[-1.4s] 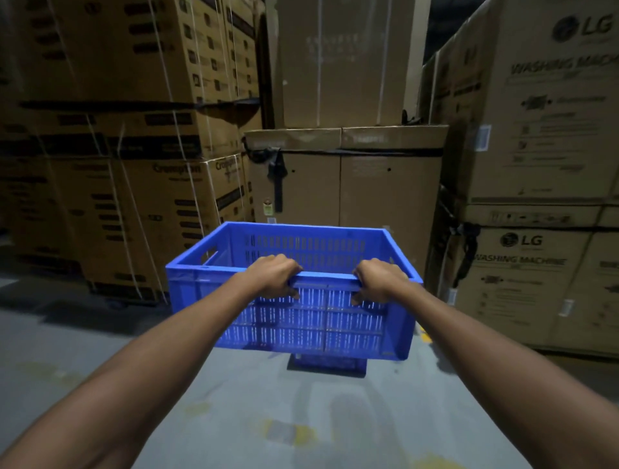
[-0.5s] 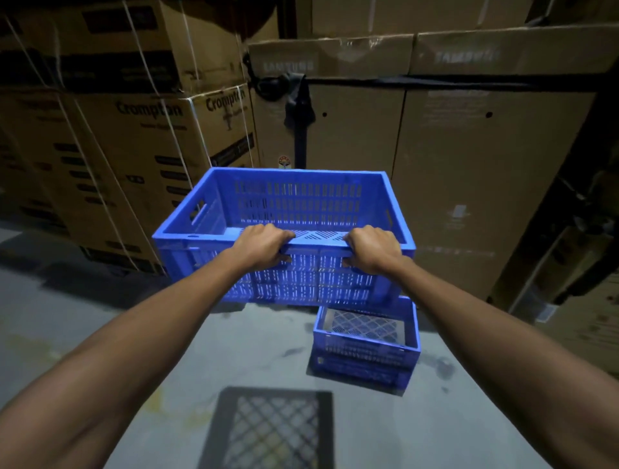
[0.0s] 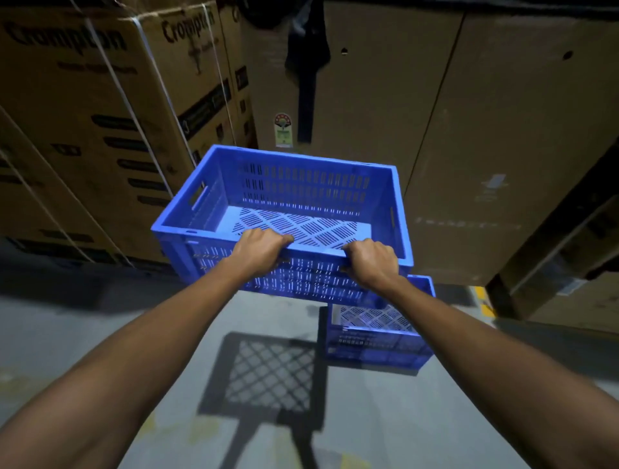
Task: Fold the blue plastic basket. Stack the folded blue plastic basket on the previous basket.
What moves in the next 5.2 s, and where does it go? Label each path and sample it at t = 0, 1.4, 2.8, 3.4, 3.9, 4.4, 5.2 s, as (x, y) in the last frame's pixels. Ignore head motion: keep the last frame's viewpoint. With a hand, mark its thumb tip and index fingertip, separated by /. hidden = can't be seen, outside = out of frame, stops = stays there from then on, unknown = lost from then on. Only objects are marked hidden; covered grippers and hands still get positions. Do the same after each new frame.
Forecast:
blue plastic basket: (290, 220) (304, 283) (372, 288) (386, 288) (385, 288) (385, 286) (381, 288)
left hand: (291, 257)/(285, 243) (305, 310)/(303, 305) (379, 313)/(377, 310) (395, 312)/(393, 310) (390, 309)/(392, 307) (388, 308)/(392, 306) (414, 311)/(400, 292)
right hand: (339, 267)/(350, 262) (340, 308)/(339, 307) (411, 320)/(417, 316) (428, 319)/(432, 314) (426, 317)/(432, 313) (427, 317)/(431, 312) (426, 324)/(430, 300)

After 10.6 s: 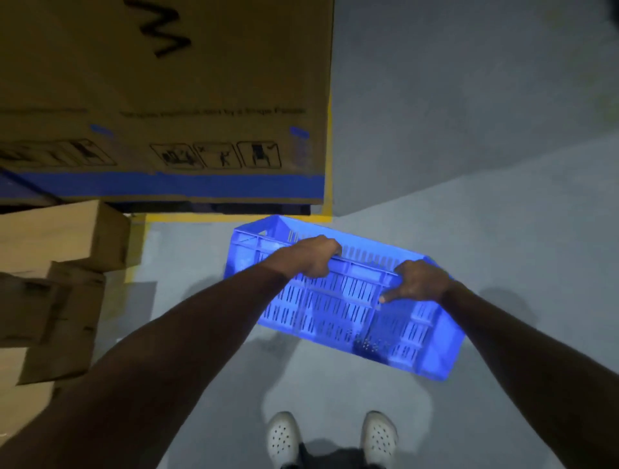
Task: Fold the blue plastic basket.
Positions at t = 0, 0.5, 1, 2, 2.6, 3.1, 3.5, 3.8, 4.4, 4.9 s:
blue plastic basket: (340, 295) (332, 356) (550, 334) hidden hidden hidden hidden hidden hidden outside
left hand: (320, 270)/(332, 258) (328, 296)/(332, 279) (541, 271)/(563, 238) unknown
right hand: (375, 301)/(397, 284) (460, 435)/(477, 399) outside unknown

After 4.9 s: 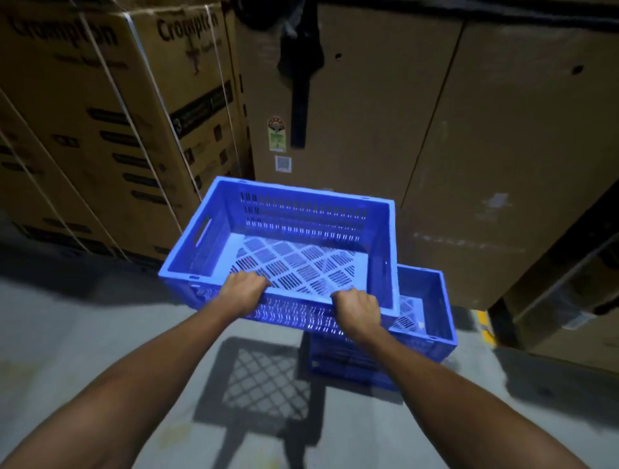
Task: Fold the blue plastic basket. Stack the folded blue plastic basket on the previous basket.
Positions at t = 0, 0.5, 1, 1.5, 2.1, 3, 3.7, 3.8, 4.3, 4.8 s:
blue plastic basket: (290, 253) (295, 261) (301, 260) (329, 262) (379, 270) (400, 273) stops
left hand: (264, 296)/(267, 283) (271, 295)/(278, 290) (278, 286)/(284, 280) (304, 285)/(312, 281) (357, 293)/(365, 289) (393, 311)/(387, 292) (344, 270)/(336, 257) (338, 271)/(331, 253) (337, 273)/(334, 254) (400, 287)/(396, 272)
right hand: (346, 304)/(339, 303) (336, 301)/(330, 300) (340, 291)/(336, 292) (367, 296)/(364, 296) (415, 307)/(417, 299) (423, 315)/(434, 305) (347, 299)/(353, 272) (337, 301)/(342, 265) (332, 298)/(339, 262) (390, 309)/(397, 274)

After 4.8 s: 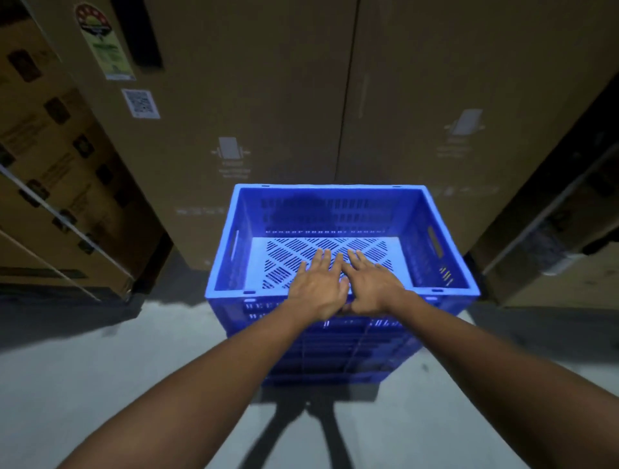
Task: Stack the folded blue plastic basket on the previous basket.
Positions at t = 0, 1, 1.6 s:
left hand: (343, 275)/(336, 251) (434, 261)/(418, 238) (428, 268)/(417, 246)
right hand: (334, 311)/(338, 254) (434, 258)/(442, 233) (430, 262)/(440, 239)

